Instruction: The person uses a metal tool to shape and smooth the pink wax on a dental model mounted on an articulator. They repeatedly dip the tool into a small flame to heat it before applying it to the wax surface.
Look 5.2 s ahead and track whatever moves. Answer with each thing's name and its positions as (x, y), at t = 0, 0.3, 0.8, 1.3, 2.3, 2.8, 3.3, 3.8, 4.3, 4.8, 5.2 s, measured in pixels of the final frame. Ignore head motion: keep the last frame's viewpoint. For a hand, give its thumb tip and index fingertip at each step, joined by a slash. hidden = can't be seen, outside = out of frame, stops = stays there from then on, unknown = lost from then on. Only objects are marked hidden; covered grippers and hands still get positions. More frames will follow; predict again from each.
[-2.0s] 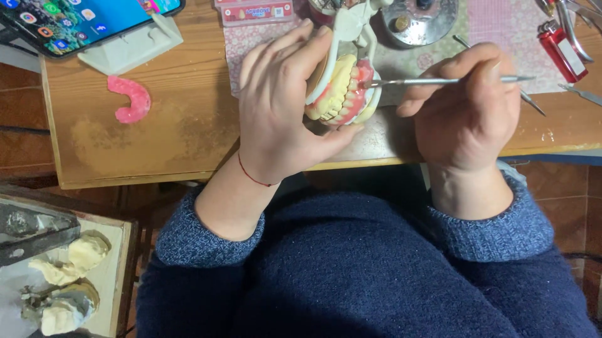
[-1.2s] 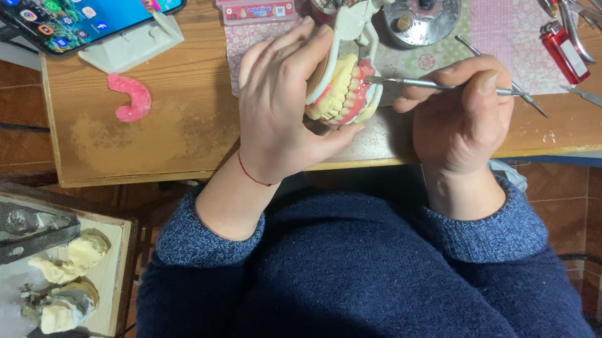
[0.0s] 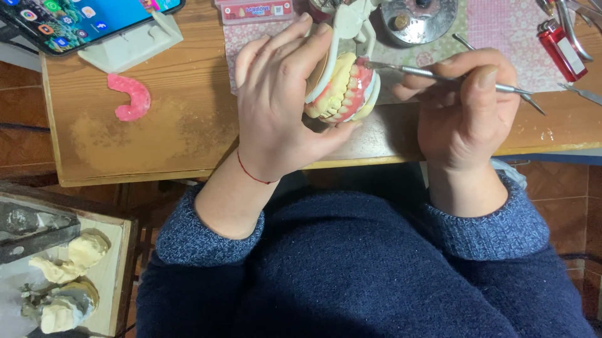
metal wax spatula: (446, 78) (451, 82) (578, 4) (517, 18) (432, 100) (434, 102) (440, 103) (429, 116) (427, 125) (438, 116) (502, 13)
left hand: (361, 113)/(326, 36) (359, 116)/(324, 37) (357, 113)/(323, 35) (357, 115)/(322, 40) (360, 127)/(319, 36) (359, 127)/(321, 34) (359, 127)/(323, 34) (360, 131)/(323, 33) (361, 131)/(322, 35) (363, 129)/(322, 34) (353, 112)/(322, 32)
right hand: (493, 77)/(448, 89) (495, 75)/(448, 87) outside/(501, 11) (555, 24)/(500, 42) (468, 100)/(432, 102) (470, 111)/(433, 106) (478, 108)/(441, 106) (464, 126)/(430, 110) (457, 137)/(424, 119) (469, 125)/(437, 111) (534, 15)/(493, 28)

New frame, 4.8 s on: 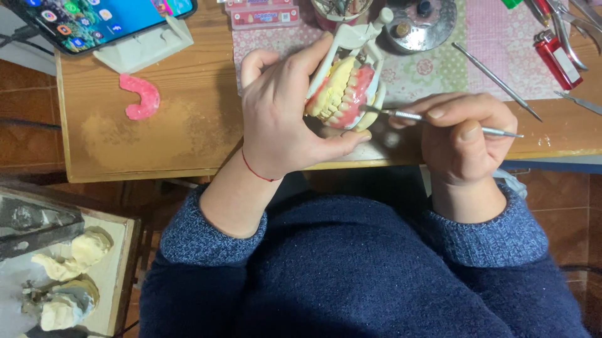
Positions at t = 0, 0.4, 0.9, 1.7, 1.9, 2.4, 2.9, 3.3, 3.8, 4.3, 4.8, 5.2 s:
metal wax spatula: (440, 121) (504, 21) (553, 18) (501, 12) (499, 13) (498, 14) (473, 105) (442, 123) (440, 126) (443, 120) (441, 114) (439, 116)
left hand: (367, 132)/(328, 40) (357, 116)/(328, 38) (352, 111)/(344, 56) (347, 119)/(335, 59) (349, 119)/(339, 62) (349, 121)/(341, 66) (343, 125)/(337, 65) stops
right hand: (471, 130)/(439, 116) (535, 24)/(495, 36) (536, 3)/(493, 19) (536, 23)/(498, 34) (533, 25)/(499, 35) (536, 26)/(496, 35) (498, 94)/(458, 98) (463, 126)/(435, 114) (466, 136)/(434, 118) (463, 132)/(431, 113) (466, 129)/(426, 106) (466, 129)/(429, 106)

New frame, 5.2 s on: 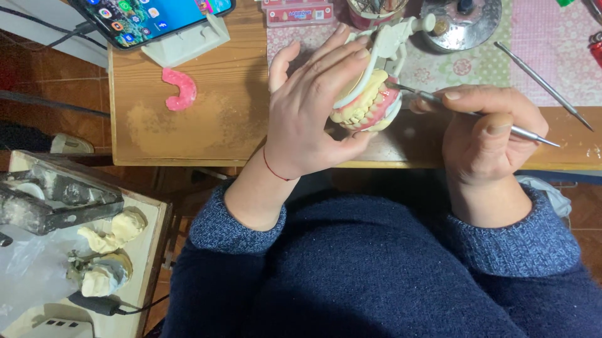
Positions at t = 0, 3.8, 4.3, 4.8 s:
white articulator with dental model: (373, 81) (353, 55) (357, 58) (362, 56)
left hand: (372, 122)/(362, 59) (385, 76)/(342, 24) (385, 76)/(333, 14) (385, 92)/(338, 21)

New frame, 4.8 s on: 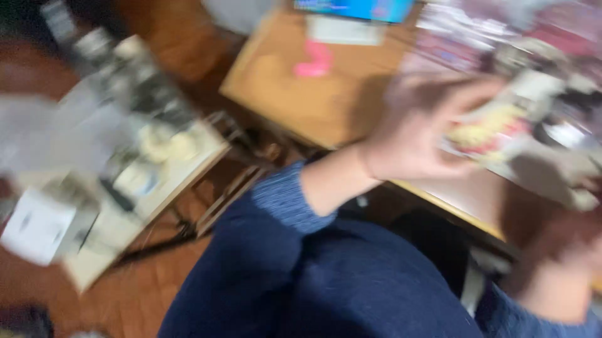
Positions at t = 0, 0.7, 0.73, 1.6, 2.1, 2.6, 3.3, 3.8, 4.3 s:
white articulator with dental model: (494, 122) (516, 133) (516, 134) (521, 142) (519, 143) (518, 146) stops
metal wax spatula: hidden outside outside outside outside (597, 212) (583, 215) outside outside
left hand: (488, 161)/(501, 86) (473, 161)/(521, 110) (473, 162)/(522, 112) (480, 163)/(522, 129) (481, 166)/(519, 130) (481, 172)/(518, 127) (482, 178)/(514, 122) (491, 183)/(518, 122) (484, 181)/(525, 122)

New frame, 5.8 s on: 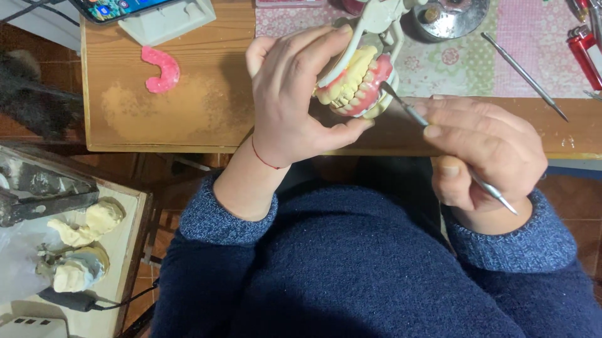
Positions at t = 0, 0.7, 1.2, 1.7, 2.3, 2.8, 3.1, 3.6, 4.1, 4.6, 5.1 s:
white articulator with dental model: (360, 68) (360, 67) (355, 65) (362, 68) (374, 75) (380, 73) (363, 84) (315, 91) (323, 82) (299, 105) (328, 101)
metal wax spatula: (450, 148) outside (472, 86) (429, 78) (447, 95) (449, 100) (435, 92) (409, 97) (412, 79) (412, 74) (410, 61)
left hand: (369, 115)/(341, 38) (370, 115)/(341, 35) (365, 112)/(334, 34) (366, 110)/(337, 46) (375, 119)/(345, 66) (377, 128)/(355, 61) (355, 155)/(345, 78) (262, 103)/(251, 34) (172, 7)/outside (279, 8)/(280, 25) (344, 27)/(328, 6)
right hand: (443, 150)/(442, 128) (581, 19)/(551, 12) (454, 84)/(455, 77) (382, 108)/(413, 99) (377, 124)/(419, 115) (384, 132)/(432, 108) (383, 135)/(424, 114) (372, 124)/(400, 109) (385, 120)/(417, 92) (380, 102)/(404, 87) (354, 61)/(392, 55)

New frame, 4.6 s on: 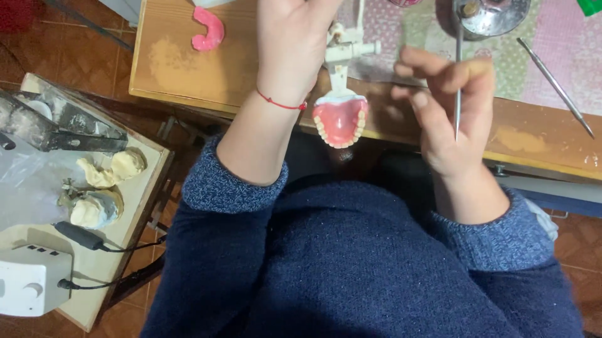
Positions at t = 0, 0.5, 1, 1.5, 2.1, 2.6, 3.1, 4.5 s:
white articulator with dental model: (340, 84) (373, 78) (373, 78) (383, 33) (424, 3) (423, 9) (421, 10) (406, 32)
metal wax spatula: (459, 68) (461, 50) (561, 60) outside outside (601, 22) outside (520, 66)
round metal alcohol burner: (491, 11) (491, 11) (503, 7) (513, 2) (495, 14) stops
left hand: outside/(336, 3) (406, 1)/outside (381, 41)/(389, 37) outside outside outside outside outside
right hand: (420, 92)/(448, 79) (405, 44)/(444, 42) (515, 13)/(546, 40) (569, 25)/outside outside outside/(581, 34) outside/(580, 40) (555, 61)/(500, 69)

